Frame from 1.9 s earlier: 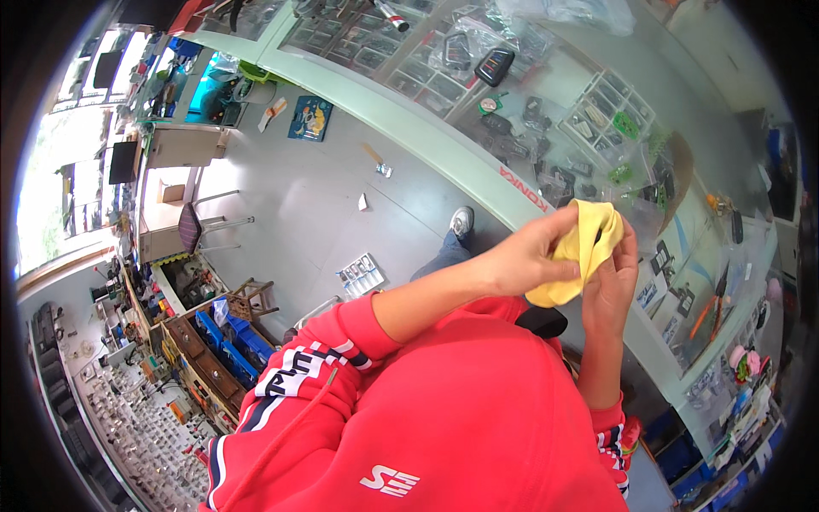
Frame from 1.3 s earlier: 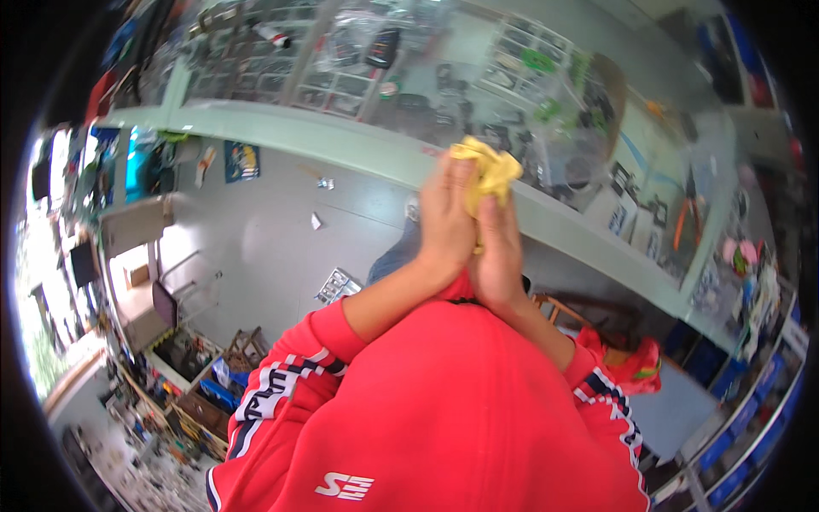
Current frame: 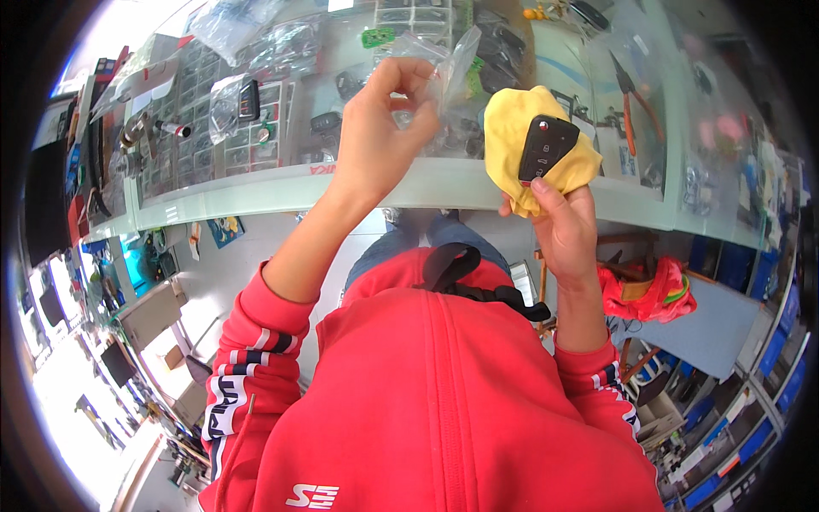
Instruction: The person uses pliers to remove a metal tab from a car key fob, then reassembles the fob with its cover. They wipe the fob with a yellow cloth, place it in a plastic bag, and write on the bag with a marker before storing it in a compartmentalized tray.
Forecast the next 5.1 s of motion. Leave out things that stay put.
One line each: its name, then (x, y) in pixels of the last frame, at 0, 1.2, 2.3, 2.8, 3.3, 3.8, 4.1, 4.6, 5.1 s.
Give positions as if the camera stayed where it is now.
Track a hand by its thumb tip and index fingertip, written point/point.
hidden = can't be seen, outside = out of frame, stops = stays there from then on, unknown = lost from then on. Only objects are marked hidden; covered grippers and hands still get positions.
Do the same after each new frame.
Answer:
yellow cloth: (527, 141) (517, 146) (548, 108) (623, 123) stops
black car key fob: (546, 148) (470, 138) (306, 102) (358, 104) (393, 135) (388, 188) (359, 227) (365, 228) (389, 216)
small clear zip bag: (450, 74) (406, 61) (306, 92) (366, 88) (390, 117) (383, 178) (359, 211) (367, 217) (387, 204)
left hand: (431, 105)/(432, 80) (439, 122)/(455, 88) (279, 73)/(302, 65) (330, 60)/(360, 53) (362, 89)/(393, 72) (352, 179)/(348, 164) (343, 197)/(336, 187) (356, 205)/(350, 198) (380, 198)/(375, 188)
right hand: (541, 177)/(526, 152) (470, 150)/(473, 137) (556, 108)/(552, 99) (658, 102)/(680, 88) (427, 102)/(431, 98) (408, 157)/(409, 151) (391, 175)/(392, 171) (384, 193)/(389, 190) (400, 187)/(407, 184)

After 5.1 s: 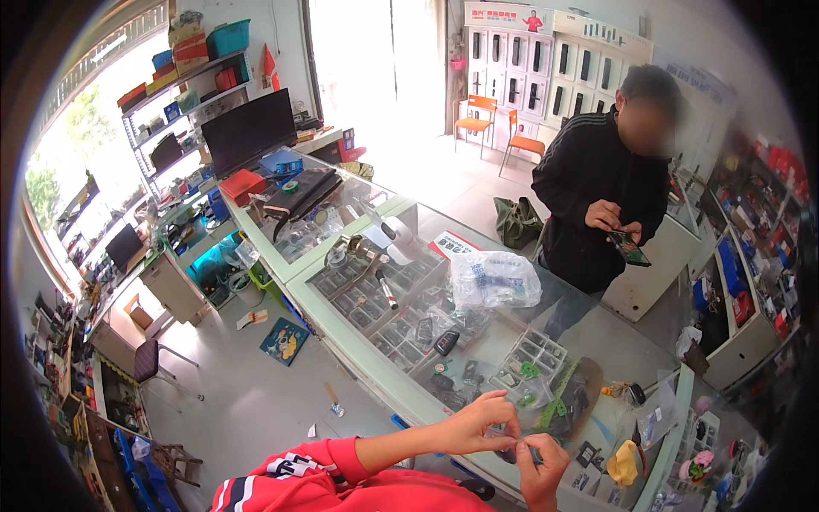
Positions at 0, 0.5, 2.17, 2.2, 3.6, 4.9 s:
black car key fob: (507, 453) hidden (559, 451) (559, 451) (544, 456) (496, 477)
small clear zip bag: (511, 448) (514, 446) (563, 450) (563, 450) (535, 470) (490, 485)
left hand: (511, 444)/(512, 438) (509, 449)/(512, 441) (536, 446)/(537, 441) (536, 446)/(537, 441) (532, 450)/(536, 444) (496, 469)/(516, 463)
right hand: (521, 444)/(524, 445) (521, 448)/(526, 448) (583, 452)/(586, 449) (583, 452)/(585, 449) (547, 456)/(540, 445) (474, 493)/(478, 487)

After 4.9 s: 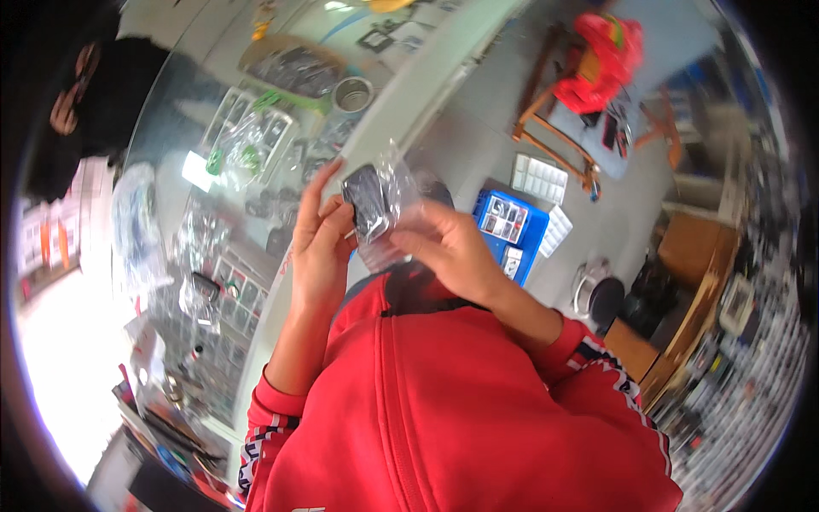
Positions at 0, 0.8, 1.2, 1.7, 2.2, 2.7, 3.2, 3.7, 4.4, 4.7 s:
black car key fob: (366, 201) (447, 324) (504, 313) (524, 294) (549, 336) (579, 401) (608, 400) (666, 354) (669, 266) (616, 225)
small clear zip bag: (381, 209) (459, 321) (517, 305) (531, 300) (549, 342) (579, 406) (609, 403) (668, 356) (670, 265) (617, 224)
left hand: (350, 207)/(345, 166) (450, 336)/(466, 305) (487, 298)/(527, 285) (530, 296)/(533, 284) (552, 335)/(556, 325) (585, 404)/(587, 396) (612, 401)/(616, 395) (670, 353)/(669, 345) (645, 276)/(641, 273) (558, 260)/(554, 261)
right hand: (394, 238)/(386, 229) (474, 339)/(472, 333) (525, 298)/(500, 299) (528, 310)/(520, 298) (538, 345)/(539, 340) (573, 405)/(572, 398) (601, 405)/(601, 403) (663, 360)/(663, 354) (674, 268)/(668, 261) (620, 228)/(615, 223)

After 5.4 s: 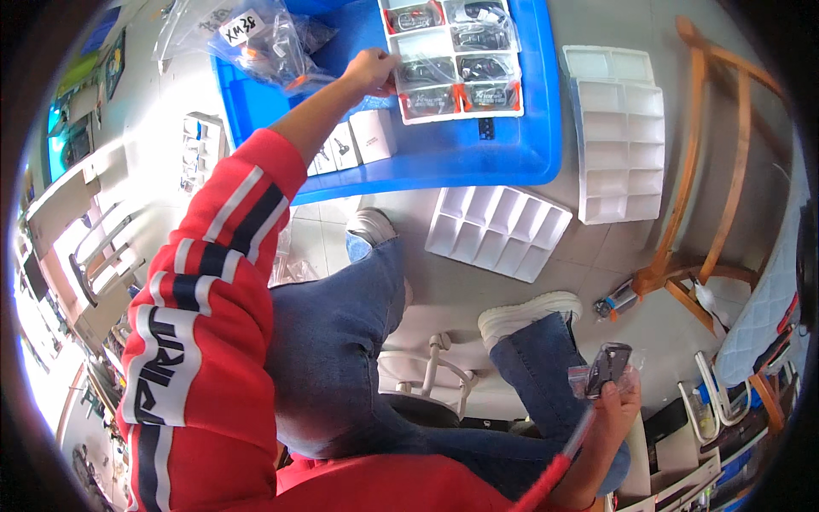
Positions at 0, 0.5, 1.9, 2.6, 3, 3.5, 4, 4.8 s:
black car key fob: (608, 370) (605, 374) outside outside outside outside (372, 507) (350, 466)
small clear zip bag: (605, 375) (605, 378) outside outside outside outside (374, 507) (369, 489)
white compartment tray of key fobs: (453, 49) (458, 44) (195, 460) (388, 459) (364, 465) stops
black marker pen: hidden hidden hidden (171, 416) (171, 416) (165, 404) outside (320, 477)
left hand: (400, 55)/(394, 68) (406, 50)/(397, 68) (117, 373)/(138, 336) (352, 445)/(364, 425) (336, 450)/(336, 419) (172, 394)/(165, 395) (284, 511)/(300, 501) (341, 470)/(337, 452)
right hand: (607, 382)/(614, 362) (601, 389)/(614, 363) outside outside outside outside outside/(382, 508) outside/(406, 510)

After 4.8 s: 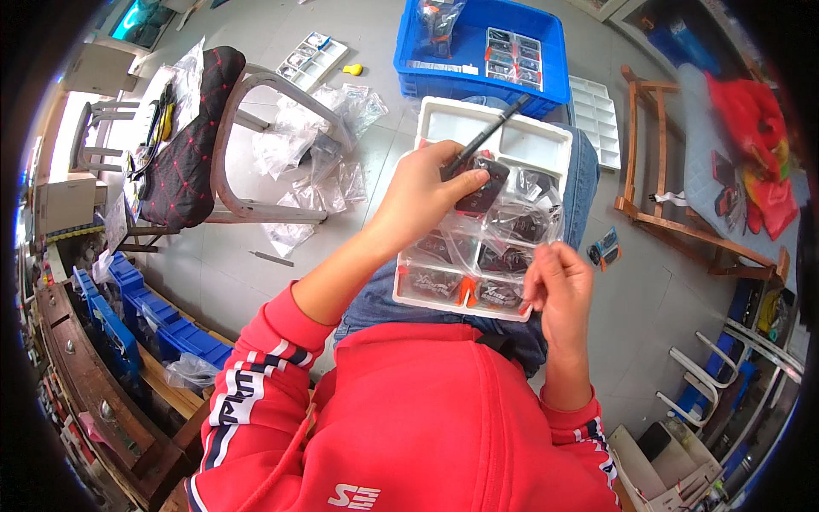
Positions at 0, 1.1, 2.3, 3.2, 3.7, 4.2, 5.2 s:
black car key fob: (481, 187) (465, 166) (511, 249) stops
small clear zip bag: (507, 209) (484, 180) (514, 227) stops
black marker pen: (486, 134) (618, 273) (584, 265) (555, 257) stops
left hand: (479, 178)/(467, 175) (481, 182)/(467, 150) (504, 197)/(509, 206) (494, 176)/(505, 209) stops
right hand: (542, 244)/(538, 276) (636, 276)/(609, 233) (576, 258)/(580, 218) (534, 236)/(549, 228) (534, 235)/(547, 229) stops

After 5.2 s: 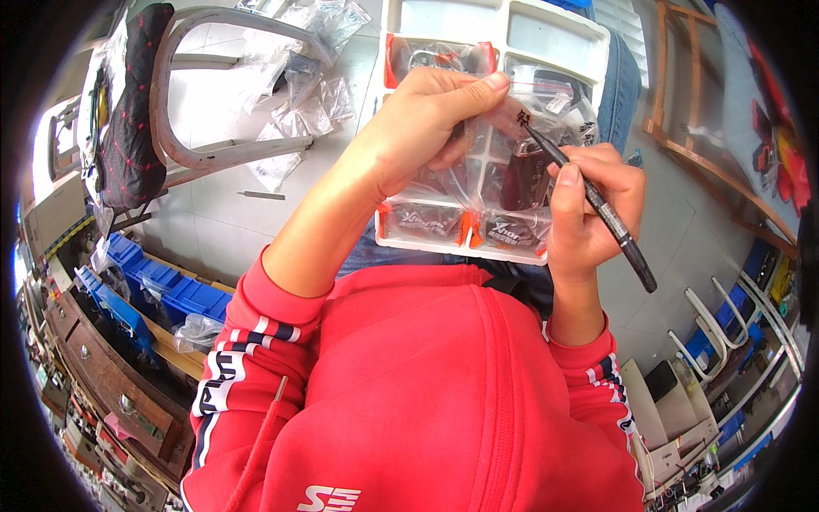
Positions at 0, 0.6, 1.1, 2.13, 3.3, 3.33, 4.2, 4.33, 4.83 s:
black marker pen: (594, 200) (605, 197) (606, 203) (611, 200) (615, 202) (615, 199) (621, 231) (618, 227) (568, 185)
black marker cap: hidden hidden hidden hidden hidden hidden (437, 113) (457, 133) (493, 181)
left hand: (499, 75)/(515, 121) (505, 76)/(516, 121) (504, 76)/(515, 119) (504, 77)/(514, 118) (502, 75)/(513, 118) (502, 76)/(513, 119) (385, 57)/(516, 46) (395, 84)/(535, 64) (539, 202)/(554, 157)
right hand: (566, 165)/(584, 163) (572, 159)/(591, 158) (572, 163)/(591, 165) (583, 160)/(598, 162) (581, 163)/(600, 166) (579, 165)/(599, 167) (599, 218)/(627, 185) (582, 201)/(609, 175) (635, 199)/(607, 168)

